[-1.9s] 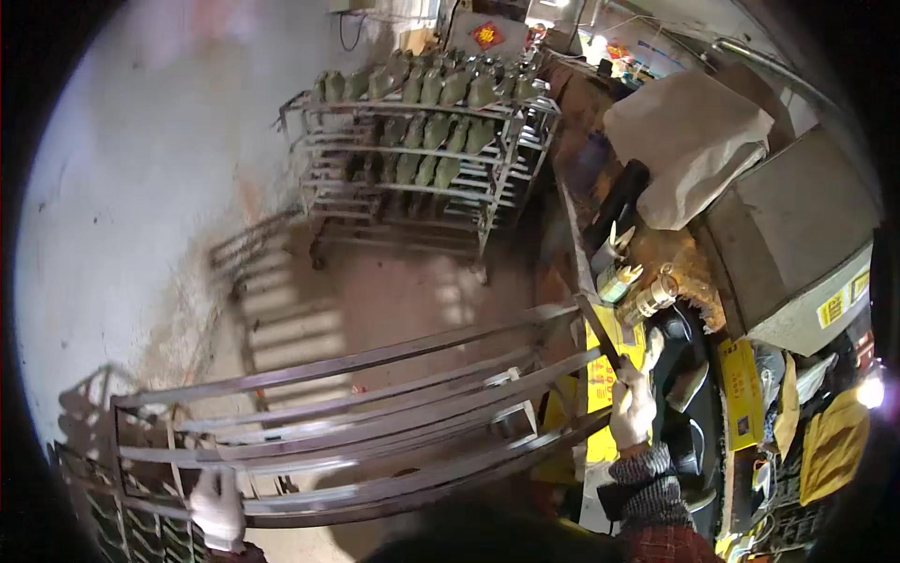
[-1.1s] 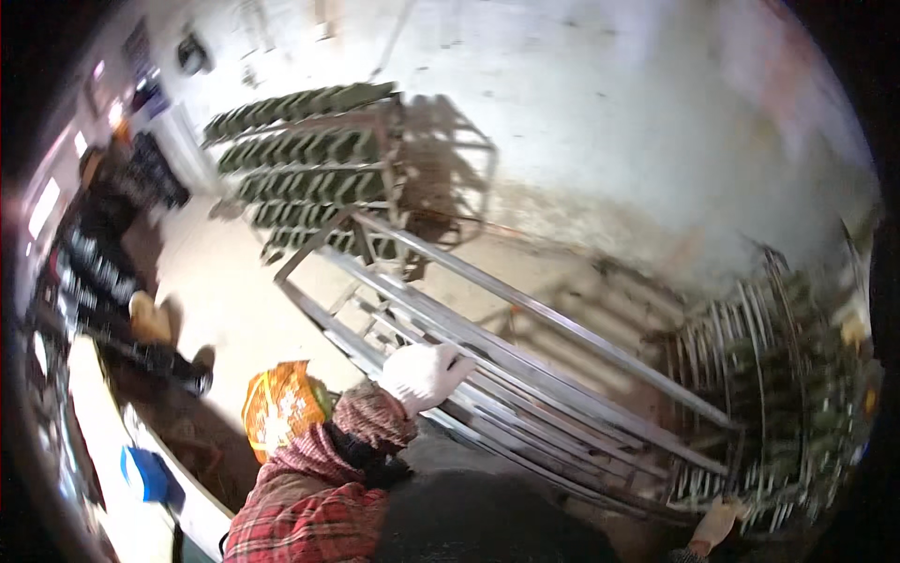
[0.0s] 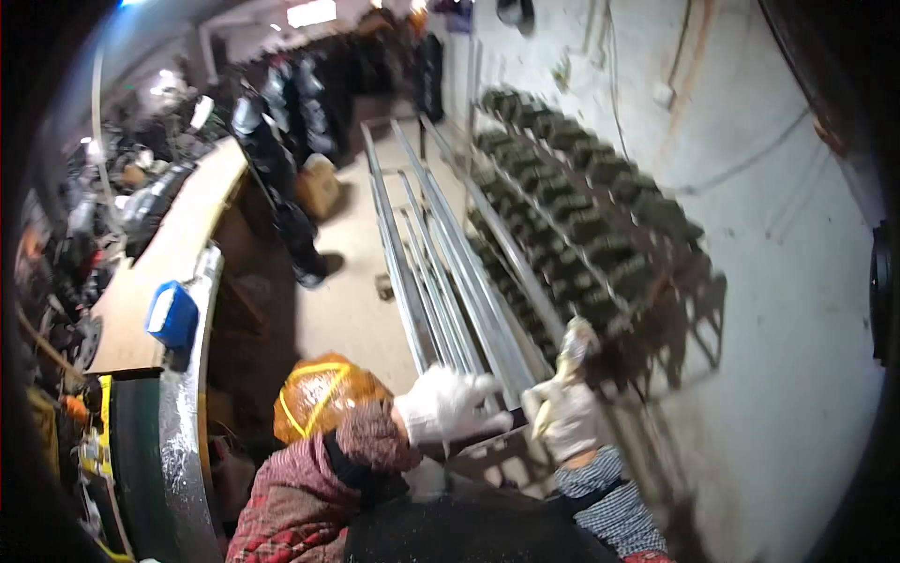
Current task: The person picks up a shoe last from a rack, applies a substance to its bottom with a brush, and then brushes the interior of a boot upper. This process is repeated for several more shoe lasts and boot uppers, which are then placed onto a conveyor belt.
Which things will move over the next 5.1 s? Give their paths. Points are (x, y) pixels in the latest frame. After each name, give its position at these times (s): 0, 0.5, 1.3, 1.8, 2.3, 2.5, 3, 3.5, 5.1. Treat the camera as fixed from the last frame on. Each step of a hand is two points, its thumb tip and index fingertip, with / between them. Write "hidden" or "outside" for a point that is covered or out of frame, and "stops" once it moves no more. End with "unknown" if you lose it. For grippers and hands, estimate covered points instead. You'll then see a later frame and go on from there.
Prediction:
empty metal rack: (457, 281) (444, 142) (367, 97) (377, 64) (397, 53) (397, 53) (397, 53) hidden hidden
wooden-handled glue brush: (568, 363) (437, 251) (390, 124) (404, 101) (430, 127) (432, 144) (498, 221) (606, 235) (603, 423)
brown metal rack of green shoe lasts: (577, 232) (577, 232) (577, 232) (577, 232) (577, 232) (577, 232) (571, 251) (558, 246) (592, 374)
green shoe last with white insole: hidden hidden hidden hidden hidden hidden (552, 113) (604, 121) (656, 232)
left hand: (506, 427)/(487, 397) (427, 300)/(396, 296) (374, 150)/(361, 144) (370, 115)/(359, 113) (429, 142)/(427, 147) (454, 120)/(461, 128) (487, 111)/(492, 114) (492, 114)/(494, 109) (579, 208)/(585, 210)
right hand: (527, 396)/(537, 391) (427, 289)/(431, 278) (379, 144)/(383, 139) (390, 110)/(395, 111) (418, 127)/(424, 131) (429, 139)/(433, 147) (507, 212)/(502, 217) (603, 221)/(599, 236) (613, 399)/(619, 405)

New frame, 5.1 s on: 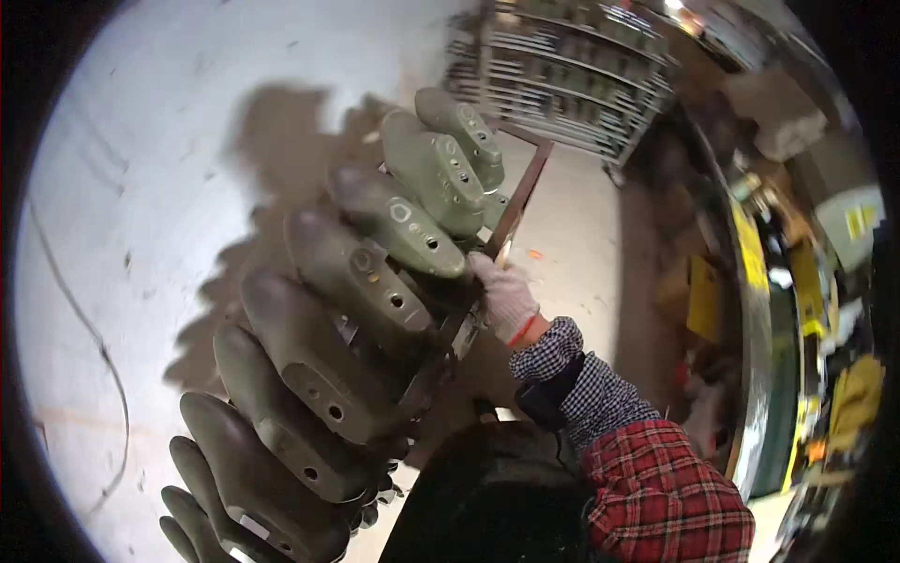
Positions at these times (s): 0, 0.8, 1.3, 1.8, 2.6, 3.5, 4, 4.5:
wooden-handled glue brush: (502, 259) (701, 279) (734, 271) (642, 504) hidden outside outside outside
brown metal rack of green shoe lasts: (373, 338) (531, 283) (570, 266) (589, 270) (602, 260) stops
green shoe last with white insole: (316, 352) (626, 244) (687, 221) (735, 222) (759, 318) hidden hidden hidden
left hand: (269, 497)/(261, 488) (344, 349)/(345, 338) (404, 333)/(400, 320) (462, 302)/(459, 281) (574, 509)/(570, 473) outside outside outside
right hand: (472, 270)/(463, 262) (691, 269)/(679, 272) (725, 260)/(717, 261) (642, 497)/(644, 500) outside outside outside outside

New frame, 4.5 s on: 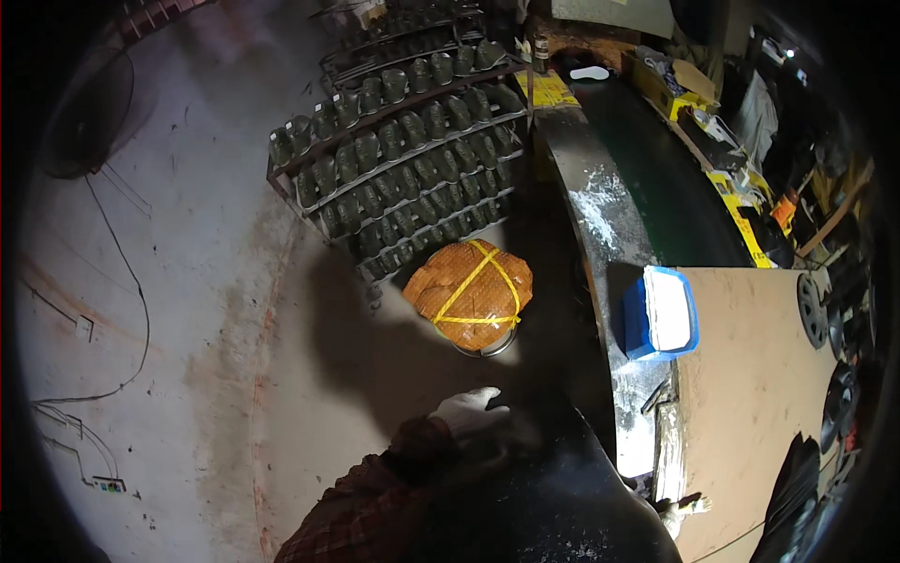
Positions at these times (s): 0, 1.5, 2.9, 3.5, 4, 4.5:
wooden-handled glue brush: (690, 507) hidden hidden outside (788, 541) (773, 554)
stack of black boot uppers: (790, 500) (791, 540) (801, 498) hidden (785, 458) (780, 461)
left hand: (511, 411)/(494, 388) (783, 403)/(787, 372) (776, 455)/(781, 414) (813, 454)/(820, 408) outside/(655, 544) (706, 437)/(707, 448)

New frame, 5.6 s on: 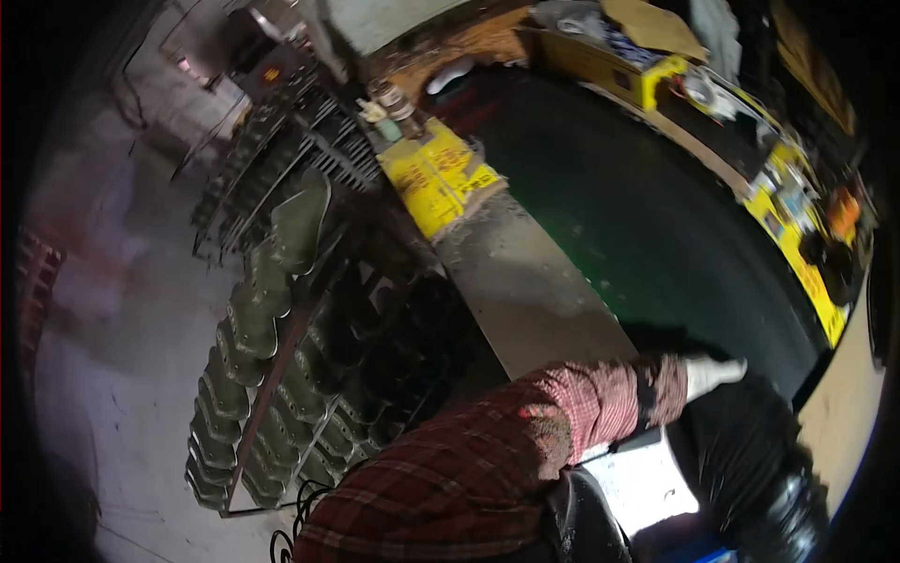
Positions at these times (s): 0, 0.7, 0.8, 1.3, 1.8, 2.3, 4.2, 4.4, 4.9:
wooden-handled glue brush: hidden hidden hidden outside (450, 478) (469, 485) outside outside outside
stack of black boot uppers: (752, 457) (743, 476) (734, 491) (748, 505) stops
left hand: (745, 364)/(720, 375) (629, 461)/(630, 456) (603, 485)/(610, 485) (469, 490)/(492, 479) (462, 500)/(479, 480) (477, 494)/(483, 487) (550, 418)/(566, 407) (665, 386)/(667, 389) (634, 421)/(634, 419)

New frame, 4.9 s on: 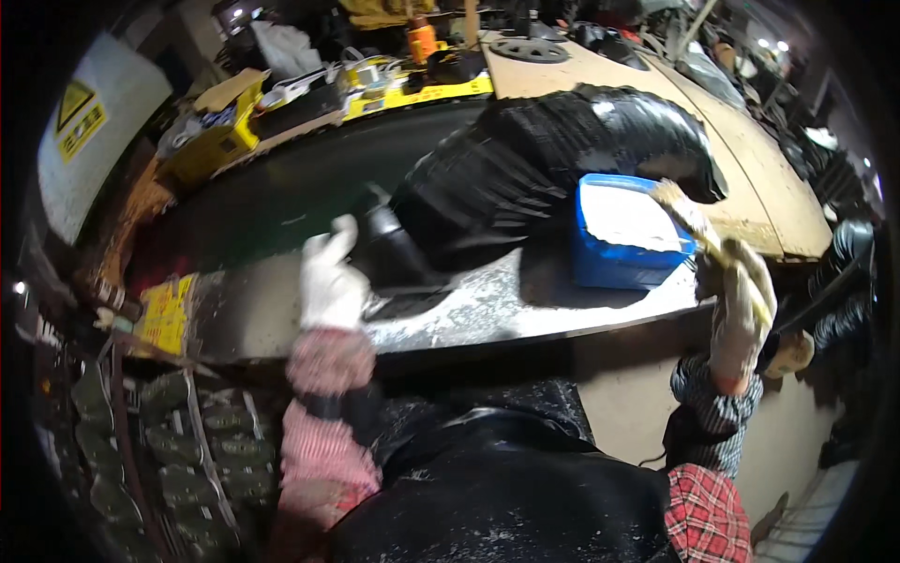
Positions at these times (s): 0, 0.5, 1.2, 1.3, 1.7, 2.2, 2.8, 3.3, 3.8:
wooden-handled glue brush: (707, 236) (667, 208) (422, 249) (396, 266) (388, 244) (394, 354) (404, 280) (448, 328) (405, 346)
single black boot upper: (394, 253) (323, 304) (326, 351) (333, 349) (319, 345) (329, 315) (288, 352) (267, 230) (215, 224)
left hand: (351, 236)/(357, 241) (315, 337)/(304, 312) (337, 365)/(347, 350) (341, 366)/(350, 349) (328, 358)/(333, 341) (311, 320)/(324, 317) (291, 362)/(302, 352) (318, 277)/(303, 270) unknown
right hand: (734, 261)/(723, 244) (685, 208)/(681, 209) (469, 264)/(462, 237) (425, 281)/(421, 249) (395, 256)/(391, 244) (418, 338)/(411, 324) (444, 283)/(434, 270) (483, 331)/(476, 319) (431, 343)/(424, 332)

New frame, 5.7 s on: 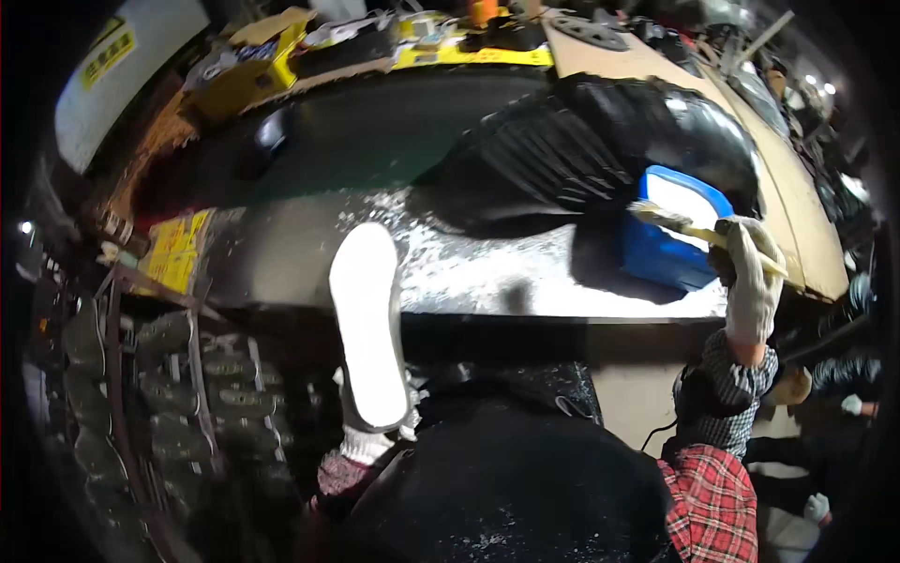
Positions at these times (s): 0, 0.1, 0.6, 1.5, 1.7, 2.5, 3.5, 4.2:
wooden-handled glue brush: (696, 231) (494, 270) (414, 204) (379, 335) (423, 304) (431, 344) (455, 373) (382, 262)
green shoe last with white insole: (370, 324) (369, 328) (357, 332) (336, 332) (359, 316) (354, 308) (368, 333) (373, 333)
left hand: (329, 366)/(402, 367) (326, 375)/(392, 369) (324, 370)/(385, 380) (302, 292)/(358, 290) (321, 255)/(377, 254) (330, 308)/(376, 304) (332, 359)/(381, 363) (330, 377)/(370, 359)
right hand: (720, 228)/(707, 227) (520, 283)/(510, 270) (409, 199)/(412, 210) (382, 322)/(390, 313) (412, 296)/(424, 299) (427, 349)/(426, 342) (506, 334)/(473, 340) (410, 292)/(389, 280)

